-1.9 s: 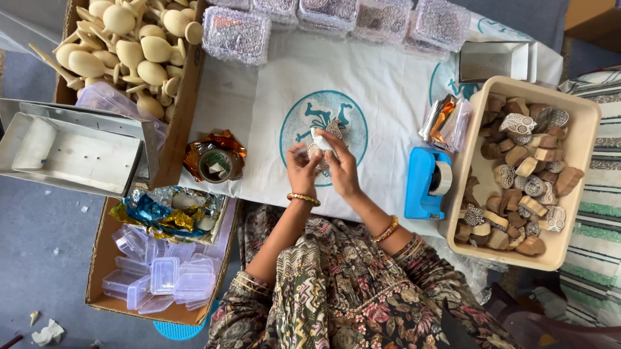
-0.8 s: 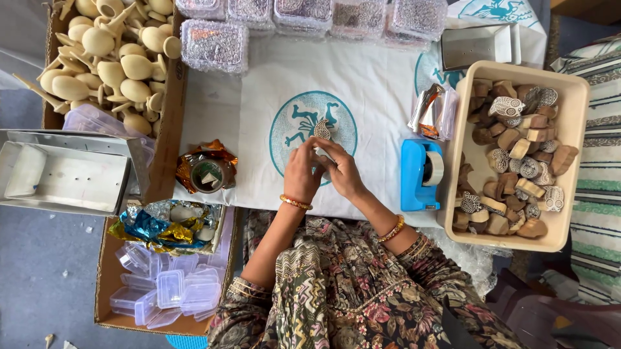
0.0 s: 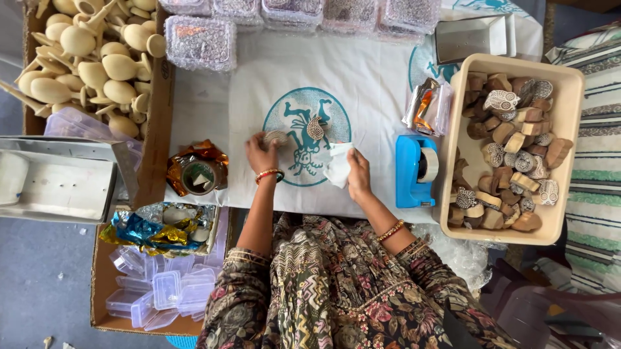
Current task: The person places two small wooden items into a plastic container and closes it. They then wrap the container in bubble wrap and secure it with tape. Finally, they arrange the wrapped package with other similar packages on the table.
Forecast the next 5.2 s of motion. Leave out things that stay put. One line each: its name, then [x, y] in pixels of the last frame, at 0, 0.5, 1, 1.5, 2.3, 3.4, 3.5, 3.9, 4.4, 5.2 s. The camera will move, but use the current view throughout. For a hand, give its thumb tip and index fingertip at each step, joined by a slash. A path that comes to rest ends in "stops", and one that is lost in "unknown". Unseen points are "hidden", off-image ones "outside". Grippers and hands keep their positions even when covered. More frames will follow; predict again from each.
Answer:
paisley carved wooden stamp block: [315, 128] [324, 130] [327, 143] [312, 143] [324, 149] [319, 151] [322, 154] [314, 150] [313, 147] [307, 155]
small white wiping cloth: [338, 163] [353, 158] [337, 149] [347, 139] [328, 137] [326, 145] [329, 143] [323, 144] [323, 144] [311, 148]
left hand: [280, 140]/[267, 133] [326, 144]/[320, 127] [329, 150]/[323, 135] [315, 142]/[310, 130] [336, 153]/[316, 138] [327, 152]/[309, 138] [331, 155]/[315, 143] [322, 151]/[309, 140] [317, 148]/[309, 136] [320, 156]/[295, 130]
right hand: [349, 149]/[339, 143] [358, 155]/[358, 147] [334, 147]/[328, 150] [354, 141]/[348, 132] [335, 144]/[327, 127] [330, 150]/[322, 135] [333, 147]/[324, 135] [325, 149]/[320, 136] [329, 149]/[322, 138] [315, 155]/[311, 139]

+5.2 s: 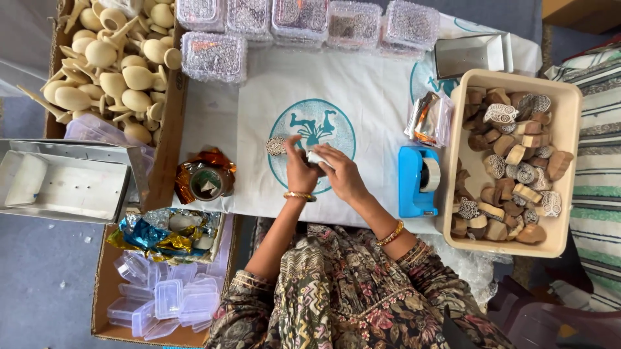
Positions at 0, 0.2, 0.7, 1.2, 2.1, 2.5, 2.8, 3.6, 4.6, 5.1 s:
paisley carved wooden stamp block: [310, 160] [311, 160] [332, 157] [316, 149] hidden hidden hidden hidden hidden hidden
small white wiping cloth: [315, 156] [316, 155] [339, 146] [331, 157] [321, 150] [316, 146] [311, 151] [308, 149] [322, 155] [330, 146]
left hand: [324, 165]/[301, 139] [325, 166]/[306, 144] [338, 164]/[331, 151] [325, 154]/[317, 140] [321, 158]/[317, 142] [312, 152]/[315, 153] [294, 151]/[299, 151] [289, 137]/[290, 142] [307, 145]/[305, 138] [332, 158]/[322, 141]
right hand: [319, 163]/[315, 148] [320, 162]/[317, 146] [349, 146]/[337, 149] [341, 152]/[328, 154] [329, 150]/[319, 141] [326, 149]/[314, 153] [318, 157]/[309, 161] [312, 160]/[304, 162] [327, 159]/[316, 155] [335, 150]/[323, 149]

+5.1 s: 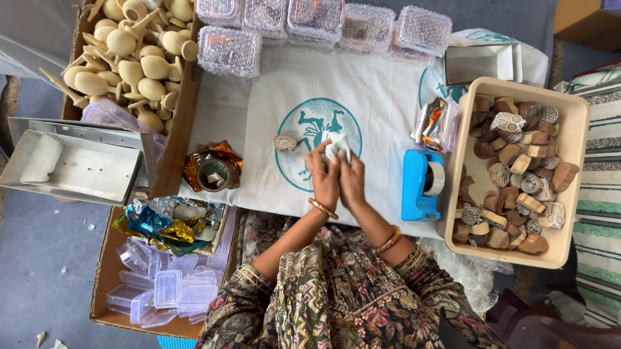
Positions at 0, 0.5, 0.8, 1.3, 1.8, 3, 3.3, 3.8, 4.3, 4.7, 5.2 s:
oval carved wooden stamp block: [284, 142] [284, 142] [284, 142] [284, 142] [284, 142] [328, 160] [315, 155] [327, 156] [321, 162] [335, 156] [297, 152]
paisley carved wooden stamp block: hidden [334, 158] [319, 144] stops
small white wiping cloth: [337, 147] [343, 142] [336, 156] [345, 168] [371, 177] [342, 158] [344, 169] [342, 158] [346, 167] [348, 146] [347, 170]
left hand: [338, 159]/[330, 142] [342, 162]/[338, 145] [326, 152]/[320, 134] [328, 151]/[321, 135] [316, 146]/[319, 133] [328, 171]/[329, 152] [315, 155]/[309, 144] [328, 165]/[327, 146] [323, 160]/[316, 154] [342, 165]/[331, 145] [297, 153]/[283, 149]
right hand: [342, 151]/[330, 150] [351, 144]/[341, 136] [340, 161]/[330, 158] [356, 166]/[344, 159] [378, 172]/[371, 172] [346, 157]/[334, 162] [354, 167]/[344, 167] [344, 164]/[339, 151] [351, 170]/[343, 168] [349, 154]/[340, 152] [352, 169]/[348, 167]

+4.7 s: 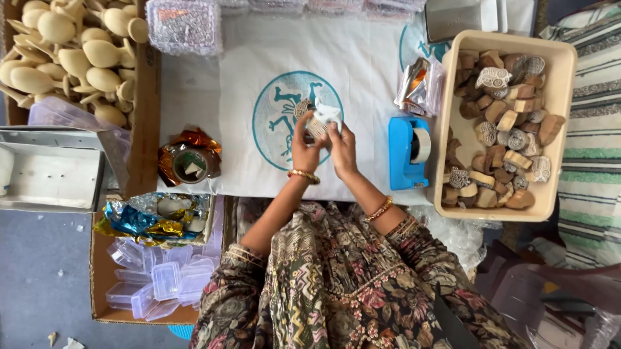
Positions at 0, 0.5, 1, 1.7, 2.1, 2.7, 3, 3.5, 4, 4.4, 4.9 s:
oval carved wooden stamp block: [316, 129] [278, 127] [284, 111] [287, 116] stops
small white wiping cloth: [329, 116] [332, 141] [346, 131] [354, 126] [368, 125] [364, 124] [370, 133] stops
left hand: [326, 137]/[312, 116] [278, 127]/[264, 124] [285, 113]/[272, 113] [286, 150]/[275, 140] [268, 167]/[247, 153] [253, 178]/[226, 166] [247, 183]/[230, 169] [227, 178]/[229, 190] [242, 192]/[236, 197] [257, 191]/[256, 190] [307, 212]/[307, 210]
right hand: [333, 124]/[323, 123] [338, 139]/[333, 137] [331, 162]/[329, 135] [364, 133]/[351, 123] [344, 149]/[356, 122] [342, 150]/[344, 126] [324, 157]/[322, 139] [340, 150]/[342, 156] [349, 182]/[351, 171] [396, 234]/[394, 231] [417, 236]/[422, 230]

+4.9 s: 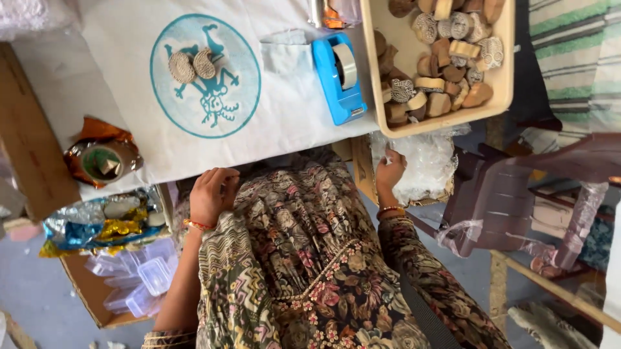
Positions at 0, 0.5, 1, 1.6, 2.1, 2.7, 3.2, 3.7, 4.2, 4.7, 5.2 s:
oval carved wooden stamp block: [181, 67] [181, 67] [181, 67] [181, 67] [181, 67] [181, 67] [181, 67] [181, 67] [181, 67] [214, 28] [187, 48]
paisley carved wooden stamp block: [204, 64] [204, 64] [204, 64] [204, 64] [204, 64] [204, 64] [204, 64] [204, 64] [204, 64] [240, 25] [211, 43]
clear hinged plastic container: [155, 275] [155, 275] [155, 275] [180, 256] [179, 247] [140, 244] [135, 263] [159, 213] [274, 84] [294, 49] [244, 19]
left hand: [236, 178]/[235, 175] [229, 203]/[223, 198] [187, 233]/[180, 236] [197, 248]/[198, 269] [192, 248]/[198, 263] [164, 238]/[164, 247] [148, 270]/[152, 264] [156, 225]/[150, 208] [261, 71]/[254, 57] [253, 48]/[249, 18] [208, 66]/[195, 43]
right hand: [383, 158]/[387, 151] [352, 149]/[346, 149] [299, 144]/[285, 123] [311, 110]/[300, 91] [309, 117]/[305, 105] [304, 115]/[303, 107] [304, 123]/[301, 114] [302, 115]/[299, 107] [296, 114]/[279, 58] [313, 83]/[300, 29] [276, 55]/[247, 0]

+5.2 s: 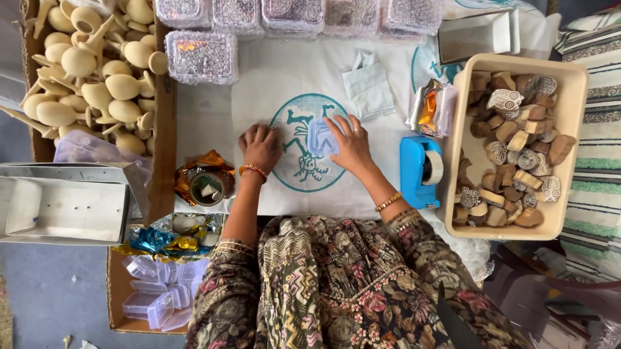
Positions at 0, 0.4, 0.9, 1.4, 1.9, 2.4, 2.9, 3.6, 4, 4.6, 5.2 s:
oval carved wooden stamp block: [270, 134] [250, 142] stops
paisley carved wooden stamp block: [288, 134] [267, 139] stops
clear hinged plastic container: [324, 137] [323, 135] [326, 139] [314, 127] [322, 135] [324, 134] [326, 132] [320, 133] [322, 124] stops
left hand: [280, 148]/[277, 131] [298, 144]/[295, 127] [308, 152]/[299, 139] [301, 152]/[296, 138] [305, 147]/[296, 131] [307, 149]/[295, 133] [313, 153]/[296, 133] [312, 148]/[287, 127] [315, 162]/[320, 151] [316, 155]/[315, 133] [308, 161]/[308, 140]
right hand: [333, 155]/[326, 118] [337, 150]/[349, 114] [341, 139]/[356, 113] [327, 153]/[338, 120] [334, 147]/[344, 138] [334, 152]/[347, 141] [338, 153]/[346, 143] [340, 147]/[341, 128] [334, 109]/[350, 90] [325, 158]/[323, 120] [326, 159]/[322, 121]

